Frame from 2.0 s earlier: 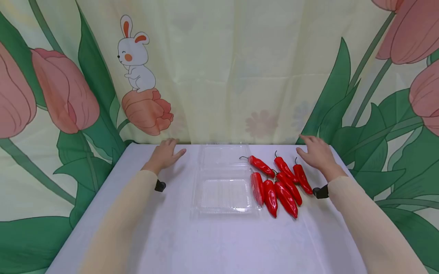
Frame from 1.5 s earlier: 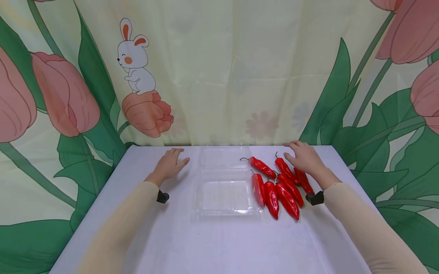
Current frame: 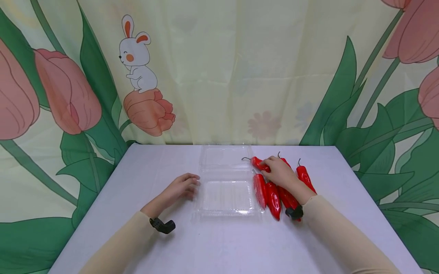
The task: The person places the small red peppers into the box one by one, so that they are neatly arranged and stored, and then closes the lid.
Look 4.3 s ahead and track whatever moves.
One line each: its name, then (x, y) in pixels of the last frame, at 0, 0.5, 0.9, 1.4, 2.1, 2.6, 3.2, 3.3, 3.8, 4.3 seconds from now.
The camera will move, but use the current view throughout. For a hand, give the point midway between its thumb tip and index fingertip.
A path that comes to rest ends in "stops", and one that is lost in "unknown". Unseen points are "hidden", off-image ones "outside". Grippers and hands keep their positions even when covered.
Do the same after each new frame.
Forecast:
red pepper: (261, 165) (263, 165) (263, 165) (265, 165) (271, 160) (275, 158) (269, 157) (267, 157) (257, 160) (247, 167)
right hand: (264, 172) (265, 170) (266, 169) (270, 168) (275, 164) (279, 162) (275, 162) (273, 162) (265, 165) (255, 170)

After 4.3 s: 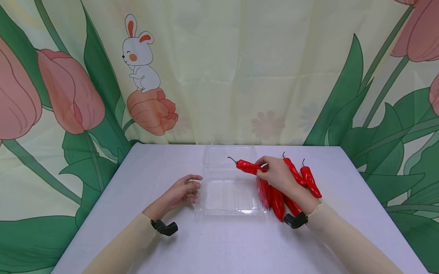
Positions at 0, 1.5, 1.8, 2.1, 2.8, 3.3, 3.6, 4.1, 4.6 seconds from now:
red pepper: (250, 167) (234, 197) (234, 199) (237, 202) stops
right hand: (258, 171) (241, 197) (240, 199) (241, 200) (239, 201) (239, 201) (239, 196) (247, 185) (259, 180)

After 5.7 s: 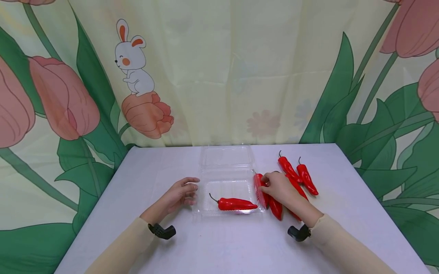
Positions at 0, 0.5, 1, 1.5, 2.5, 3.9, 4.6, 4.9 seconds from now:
red pepper: (261, 189) (262, 188) (262, 185) (263, 184) (263, 180) (265, 165) (257, 164) (253, 167)
right hand: (263, 188) (263, 188) (261, 184) (263, 183) (259, 175) (265, 163) (258, 163) (255, 164)

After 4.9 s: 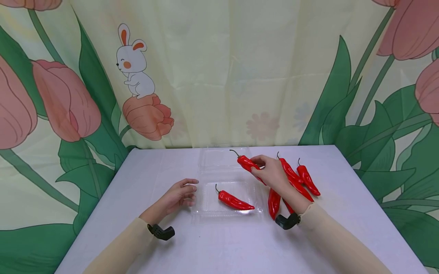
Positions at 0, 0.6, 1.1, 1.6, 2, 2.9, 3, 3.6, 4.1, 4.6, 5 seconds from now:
red pepper: (251, 168) (244, 174) (238, 182) (237, 188) (236, 191) (233, 196) stops
right hand: (254, 165) (248, 169) (240, 178) (237, 184) (236, 188) (234, 193) stops

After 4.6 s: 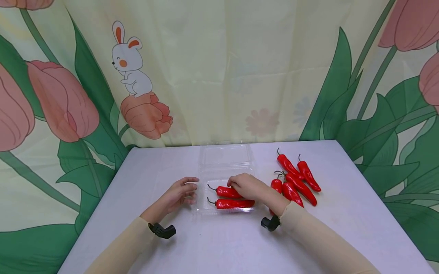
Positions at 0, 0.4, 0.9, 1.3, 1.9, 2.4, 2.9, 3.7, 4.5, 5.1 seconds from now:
red pepper: (275, 196) (275, 196) (275, 196) (275, 196) (275, 196) (275, 196) (275, 196) (270, 196) (261, 190) (262, 191)
right hand: (232, 190) (232, 190) (233, 188) (237, 186) (248, 182) (261, 184) (277, 187) (272, 188) (266, 184) (262, 185)

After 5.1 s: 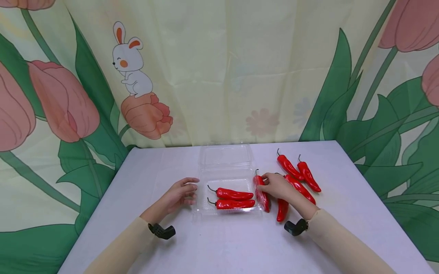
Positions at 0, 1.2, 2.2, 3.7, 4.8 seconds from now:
red pepper: (262, 192) (263, 170) (242, 168) (233, 184) (233, 184)
right hand: (263, 185) (260, 167) (240, 164) (232, 184) (236, 181)

